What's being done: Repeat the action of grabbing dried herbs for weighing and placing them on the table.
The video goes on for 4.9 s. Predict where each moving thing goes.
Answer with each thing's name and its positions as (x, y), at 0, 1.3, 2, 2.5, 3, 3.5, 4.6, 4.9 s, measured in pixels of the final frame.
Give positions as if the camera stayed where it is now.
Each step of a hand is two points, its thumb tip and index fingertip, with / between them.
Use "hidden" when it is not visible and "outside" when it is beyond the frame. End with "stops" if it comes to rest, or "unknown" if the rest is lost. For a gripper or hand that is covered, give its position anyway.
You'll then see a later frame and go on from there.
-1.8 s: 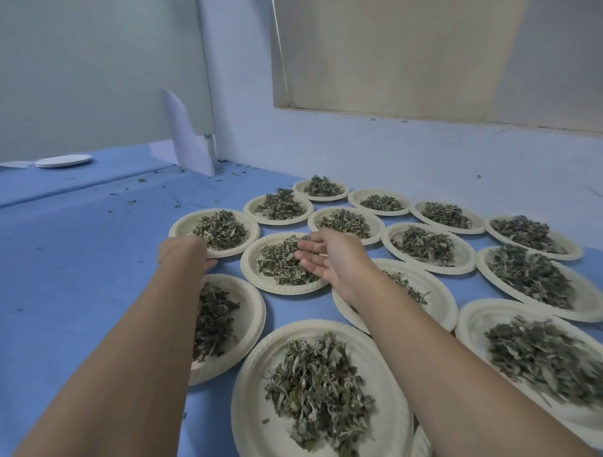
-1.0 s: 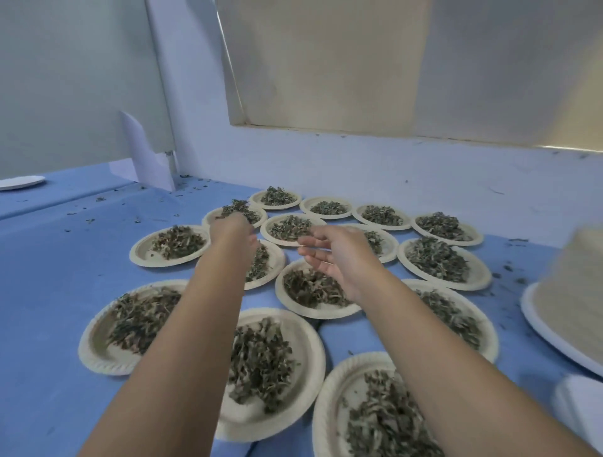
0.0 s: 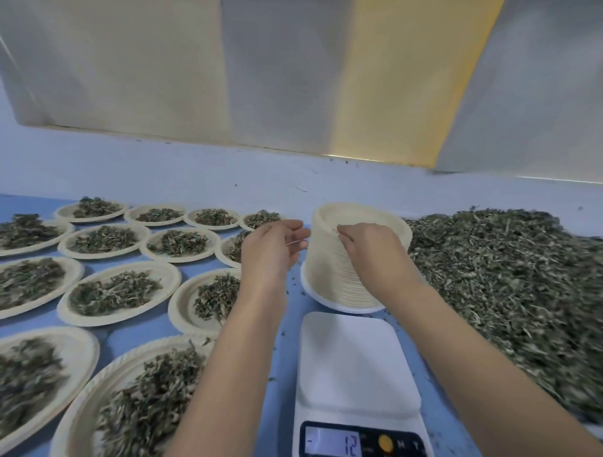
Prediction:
beige paper plate: (363, 221) (346, 284) (349, 348) (364, 359) stops
left hand: (287, 232)/(301, 223) (300, 246)/(308, 248) (297, 297)/(292, 320) (295, 289)/(283, 308) (414, 284)/(411, 301) (476, 285)/(489, 302) (456, 279)/(472, 295) (452, 279)/(467, 296)
right hand: (346, 232)/(344, 236) (413, 270)/(408, 244) (392, 306)/(416, 326) (396, 302)/(416, 322) (453, 307)/(472, 287) (442, 314)/(489, 294) (443, 306)/(452, 301) (454, 305)/(453, 303)

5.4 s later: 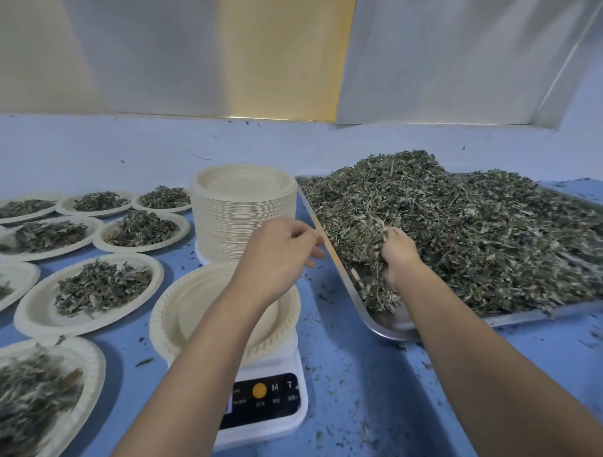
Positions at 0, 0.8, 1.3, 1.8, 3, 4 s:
handful of dried herbs: (369, 243) (331, 178) (224, 240) (216, 261) (226, 307) (224, 306)
left hand: (311, 230)/(329, 242) (259, 224)/(278, 228) (168, 205)/(200, 211) (197, 214)/(207, 228) (129, 220)/(142, 227) (146, 217)/(176, 229)
right hand: (391, 235)/(374, 232) (331, 178)/(323, 169) (219, 213)/(203, 216) (186, 241)/(186, 240) (196, 259)/(210, 257) (185, 258)/(179, 242)

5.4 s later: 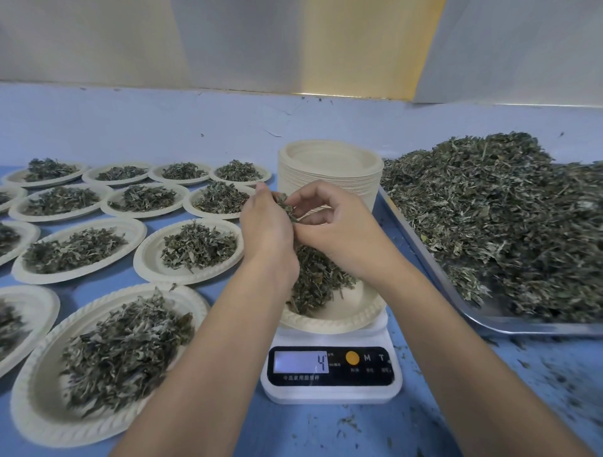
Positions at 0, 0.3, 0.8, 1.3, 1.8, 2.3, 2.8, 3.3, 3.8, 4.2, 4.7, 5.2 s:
pinch of dried herbs: hidden hidden hidden hidden hidden hidden hidden hidden (446, 273) (449, 256) (363, 206) (325, 262)
left hand: (260, 182)/(282, 190) (267, 184)/(288, 196) (264, 186)/(282, 198) (290, 183)/(305, 196) (312, 191)/(330, 202) (308, 191)/(328, 205) (313, 167)/(335, 183) (406, 180)/(435, 192) (398, 182)/(421, 193) (363, 173)/(383, 182) (280, 159)/(310, 160) (267, 162)/(290, 157)
right hand: (284, 229)/(286, 207) (296, 227)/(297, 211) (328, 209)/(329, 202) (332, 206)/(328, 211) (336, 207)/(328, 208) (334, 206)/(326, 208) (345, 200)/(336, 206) (439, 237)/(439, 244) (442, 282)/(428, 267) (448, 251)/(444, 249) (359, 205)/(354, 197) (314, 258)/(306, 241)

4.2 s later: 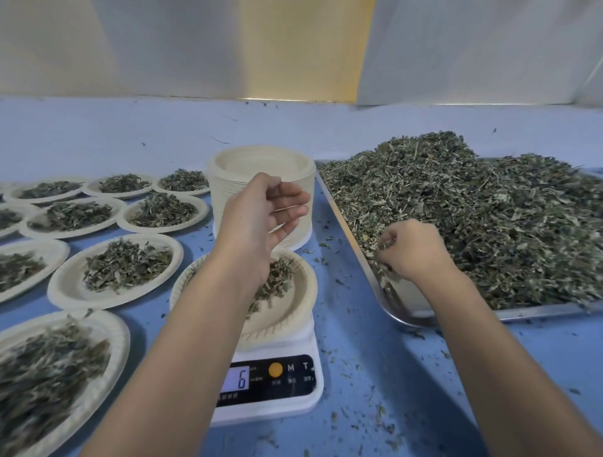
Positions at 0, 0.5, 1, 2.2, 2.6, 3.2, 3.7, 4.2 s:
beige paper plate: (256, 298) (256, 298) (256, 298) (256, 298) (256, 298) (248, 294) (244, 286) (175, 267)
handful of dried herbs: (269, 282) (269, 282) (269, 282) (269, 282) (269, 282) (262, 281) (257, 275) (201, 257)
pinch of dried herbs: (383, 254) (285, 212) (244, 274) hidden hidden hidden hidden hidden
left hand: (279, 180)/(296, 189) (192, 170)/(221, 169) (177, 174)/(198, 168) (219, 183)/(240, 180) (198, 198)/(220, 191) (167, 231)/(187, 223) (172, 237)/(191, 231) (124, 246)/(136, 222)
right hand: (382, 249)/(378, 248) (281, 212)/(276, 204) (230, 270)/(225, 253) (260, 239)/(252, 232) (286, 213)/(271, 210) (307, 233)/(289, 225) (300, 228)/(282, 218) (224, 208)/(199, 202)

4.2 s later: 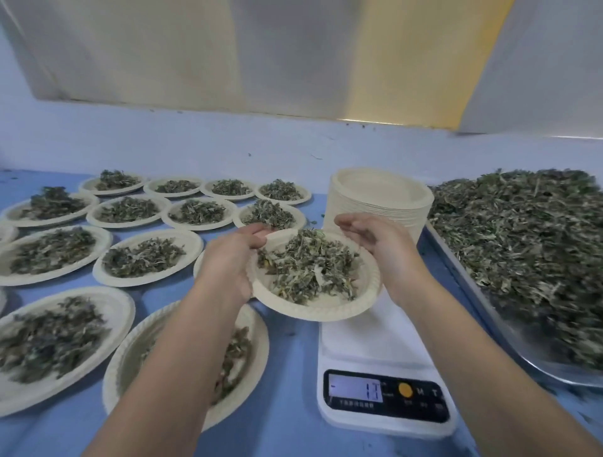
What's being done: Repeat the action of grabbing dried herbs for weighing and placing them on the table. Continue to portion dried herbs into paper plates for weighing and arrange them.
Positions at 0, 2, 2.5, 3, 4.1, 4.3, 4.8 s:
beige paper plate: (314, 274) hidden outside hidden hidden hidden hidden
beige paper plate: (382, 188) (382, 188) (382, 188) (382, 188) (382, 184) (380, 171) (360, 176)
handful of dried herbs: (309, 265) hidden outside hidden hidden hidden hidden
right hand: (354, 226)/(337, 219) outside (8, 244)/(4, 241) (251, 172)/(239, 171) (369, 196)/(355, 195) (374, 191)/(356, 183) (366, 196)/(377, 167)

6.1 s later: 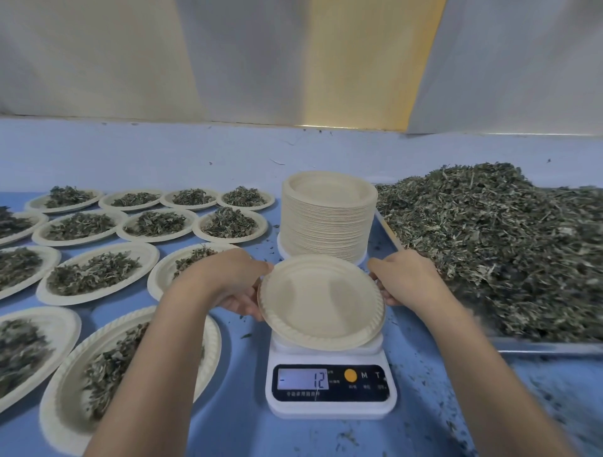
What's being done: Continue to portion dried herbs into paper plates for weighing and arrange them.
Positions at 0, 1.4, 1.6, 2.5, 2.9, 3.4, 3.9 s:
handful of dried herbs: hidden hidden hidden hidden hidden (423, 256) (451, 251)
left hand: (273, 266)/(266, 291) (395, 193)/(415, 202) (395, 197)/(415, 206) (400, 205)/(418, 216) (400, 211)/(415, 222) (392, 214)/(412, 222) (411, 219)/(406, 230)
right hand: (371, 264)/(380, 287) (402, 245)/(395, 229) (403, 243)/(402, 248) (410, 248)/(416, 245) (415, 254)/(421, 243) (437, 260)/(426, 251) (478, 236)/(481, 238)

